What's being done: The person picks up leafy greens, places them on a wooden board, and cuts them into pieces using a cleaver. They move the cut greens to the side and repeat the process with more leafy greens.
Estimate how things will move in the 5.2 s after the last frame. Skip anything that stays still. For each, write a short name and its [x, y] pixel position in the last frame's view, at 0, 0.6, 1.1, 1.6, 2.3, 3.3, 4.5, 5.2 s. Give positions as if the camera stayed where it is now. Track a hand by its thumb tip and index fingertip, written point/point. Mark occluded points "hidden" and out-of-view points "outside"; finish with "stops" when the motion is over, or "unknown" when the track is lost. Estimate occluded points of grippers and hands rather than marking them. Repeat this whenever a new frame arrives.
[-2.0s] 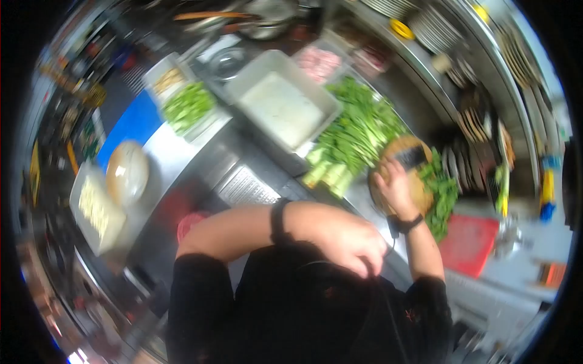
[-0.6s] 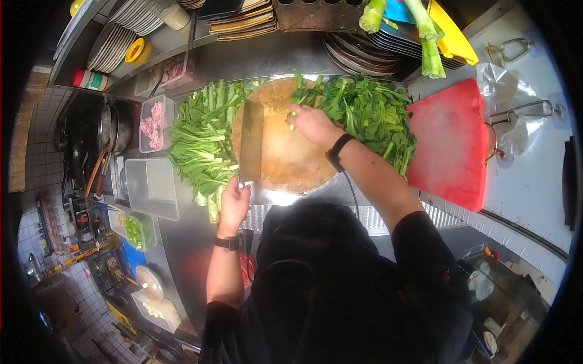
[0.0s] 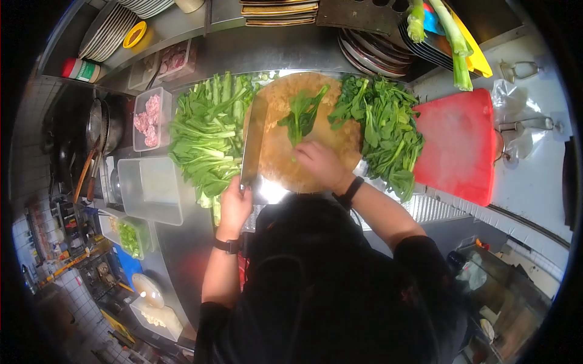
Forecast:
steel cleaver: [254, 141] [250, 144] [250, 143] [264, 152] [260, 158] [250, 158] [240, 147] [211, 157]
leafy green stalk: [302, 114] [280, 119] [280, 119] [284, 123] [278, 128] [276, 128] [280, 129] [283, 129]
leafy green stalk: hidden [309, 116] [316, 116] [301, 117] [298, 124] [297, 121] [290, 134] [290, 136]
left hand: [247, 186]/[244, 174] [246, 189]/[243, 181] [246, 188]/[244, 180] [253, 197]/[250, 182] [249, 215]/[251, 188] [237, 213]/[239, 185] [242, 201]/[235, 173] [229, 205]/[211, 184]
right hand: [306, 162]/[296, 155] [321, 101]/[316, 96] [311, 139]/[315, 133] [293, 158]/[282, 151] [285, 156]/[278, 149] [292, 148]/[283, 141] [290, 138]/[290, 128] [296, 148]/[303, 144]

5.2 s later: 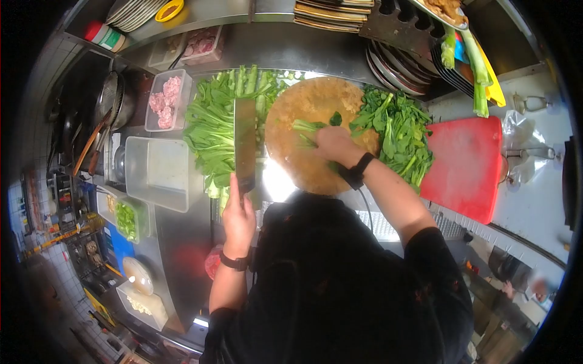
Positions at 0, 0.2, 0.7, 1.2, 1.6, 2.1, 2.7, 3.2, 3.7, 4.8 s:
steel cleaver: [245, 143] [226, 143] [267, 141] [335, 158] [305, 148] [281, 131] [278, 142] [278, 142] [278, 142] [314, 123]
leafy green stalk: [311, 128] [313, 142] [317, 144] [330, 142] stops
leafy green stalk: [312, 137] [320, 151] hidden hidden hidden hidden hidden hidden hidden hidden
leafy green stalk: hidden hidden hidden [376, 108] [373, 105] [341, 93] [323, 134] [242, 132] [277, 133] [336, 134]
left hand: [244, 197]/[230, 173] [235, 197]/[215, 174] [250, 196]/[238, 171] [275, 195]/[287, 172] [268, 198]/[262, 170] [259, 191]/[255, 165] [304, 143]/[303, 126] [220, 142]/[218, 134] [266, 150]/[263, 139] [276, 175]/[278, 152]
right hand: [316, 149]/[323, 146] [299, 128]/[304, 125] [322, 147]/[316, 143] [385, 99]/[392, 100] [404, 89]/[405, 95] [382, 88]/[380, 85] [335, 132]/[329, 121] [302, 85]/[304, 61] [324, 129]/[323, 116] [385, 126]/[387, 117]

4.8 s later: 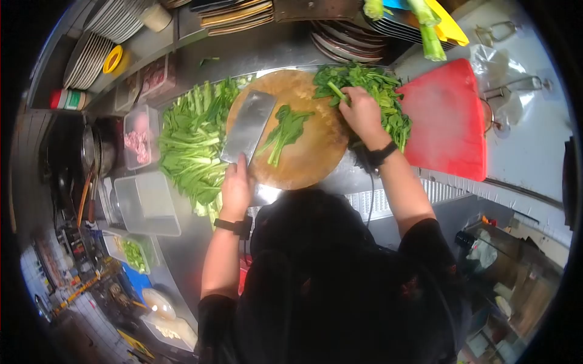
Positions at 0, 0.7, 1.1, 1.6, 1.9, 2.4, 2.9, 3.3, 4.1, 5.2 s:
steel cleaver: [249, 126] [279, 165] [279, 156] [284, 162] [284, 159] [286, 152] [285, 148] [276, 146] [269, 149] [279, 153]
leafy green stalk: [287, 132] [287, 132] [287, 132] [287, 132] [287, 132] [287, 132] [279, 117] [267, 121] stops
leafy green stalk: [338, 92] [311, 137] [301, 137] [302, 135] [302, 134] [298, 141] hidden hidden hidden hidden
leafy green stalk: hidden hidden hidden hidden hidden hidden hidden [311, 140] [290, 140] [289, 139]
leafy green stalk: hidden hidden hidden hidden hidden hidden [356, 111] [321, 109] [314, 113] [314, 113]
left hand: [248, 181]/[243, 158] [255, 211]/[254, 201] [248, 216]/[256, 190] [249, 224]/[260, 197] [251, 223]/[262, 195] [251, 211]/[258, 185] [256, 200]/[256, 172] [252, 199]/[250, 171] [251, 202]/[248, 174] [252, 212]/[263, 183]
right hand: [341, 102]/[342, 93] [316, 168]/[310, 160] [301, 162]/[294, 156] [301, 163]/[296, 158] [301, 163]/[296, 157] [304, 164]/[298, 158] [357, 121]/[364, 116] [322, 135]/[326, 130] [301, 166]/[290, 159] [292, 158]/[288, 154]

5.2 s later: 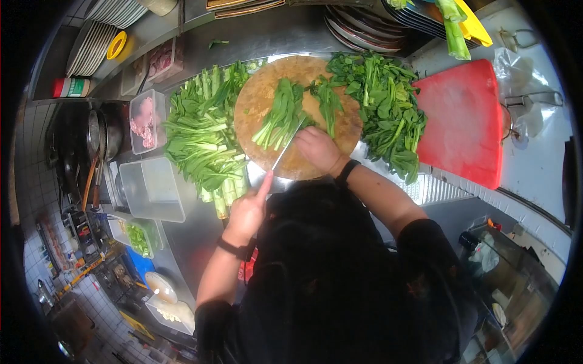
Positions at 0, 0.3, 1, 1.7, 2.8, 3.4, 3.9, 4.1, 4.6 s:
steel cleaver: [288, 146] [276, 142] [275, 148] [249, 144] [232, 139] [218, 97] [219, 111] [221, 112] [269, 135]
leafy green stalk: [326, 103] [328, 99] [306, 119] [287, 115] hidden hidden hidden hidden hidden
leafy green stalk: hidden hidden hidden [329, 114] [247, 86] [247, 90] [290, 64] [315, 89] [301, 121]
left hand: [257, 202]/[270, 173] [252, 201]/[258, 174] [254, 206]/[258, 177] [243, 202]/[234, 175] [228, 196]/[222, 169] [217, 165]/[210, 131] [220, 165]/[211, 134] [222, 173]/[212, 143] [248, 196]/[249, 169]
right hand: [302, 148]/[297, 143] [330, 136]/[324, 127] [305, 151]/[297, 141] [335, 151]/[332, 140] [272, 84]/[267, 77] [270, 86]/[262, 83] [318, 79]/[310, 71] [336, 118]/[325, 108] [305, 151]/[296, 143]

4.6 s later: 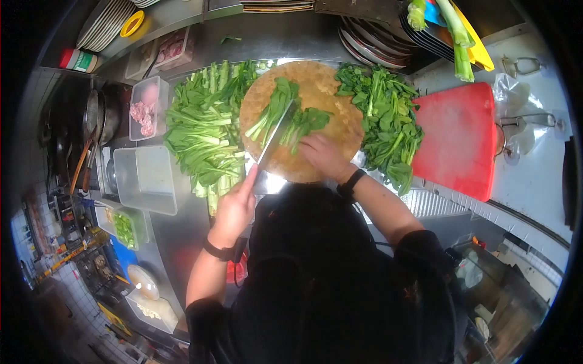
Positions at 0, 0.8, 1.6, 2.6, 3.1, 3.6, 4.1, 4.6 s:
steel cleaver: [277, 134] [288, 145] [284, 138] [280, 139] [236, 124] [238, 125] [237, 96] [235, 108]
leafy green stalk: hidden hidden [377, 88] [320, 111] [307, 91] [261, 86] [260, 92] [320, 115]
left hand: [248, 193]/[254, 164] [260, 202]/[269, 172] [261, 190]/[266, 163] [256, 192]/[259, 164] [229, 184]/[222, 154] [235, 190]/[229, 160] [230, 156]/[226, 123] [231, 168]/[222, 139]
right hand: [308, 153]/[300, 145] [305, 150]/[297, 144] [371, 103]/[389, 86] [325, 141]/[332, 129] [320, 118]/[325, 108] [280, 96]/[285, 89] [279, 105]/[280, 99] [352, 123]/[358, 123]

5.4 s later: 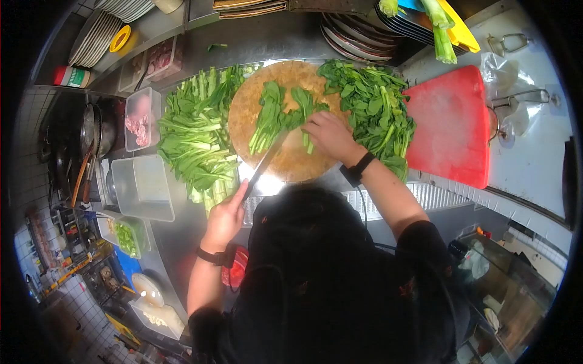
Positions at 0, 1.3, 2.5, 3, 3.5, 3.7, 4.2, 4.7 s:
steel cleaver: [266, 162] [282, 148] [285, 151] [282, 144] [279, 139] [277, 140] [277, 141] [281, 150]
leafy green stalk: [304, 114] [291, 124] [289, 124] hidden hidden hidden hidden hidden
leafy green stalk: [321, 108] [321, 108] [307, 124] [302, 129] hidden hidden hidden hidden
leafy green stalk: hidden hidden hidden hidden [396, 129] [395, 128] [304, 119] [306, 115]
left hand: [239, 206]/[247, 181] [254, 202]/[263, 174] [259, 205]/[267, 175] [259, 198]/[264, 171] [257, 188]/[257, 160] [256, 187]/[255, 159] [255, 193]/[257, 164] [253, 206]/[262, 177]
right hand: [312, 136]/[306, 129] [293, 153]/[288, 148] [299, 154]/[298, 149] [310, 154]/[308, 150] [389, 137]/[396, 134] [392, 139]/[397, 132] [299, 152]/[295, 144] [296, 149]/[295, 144]

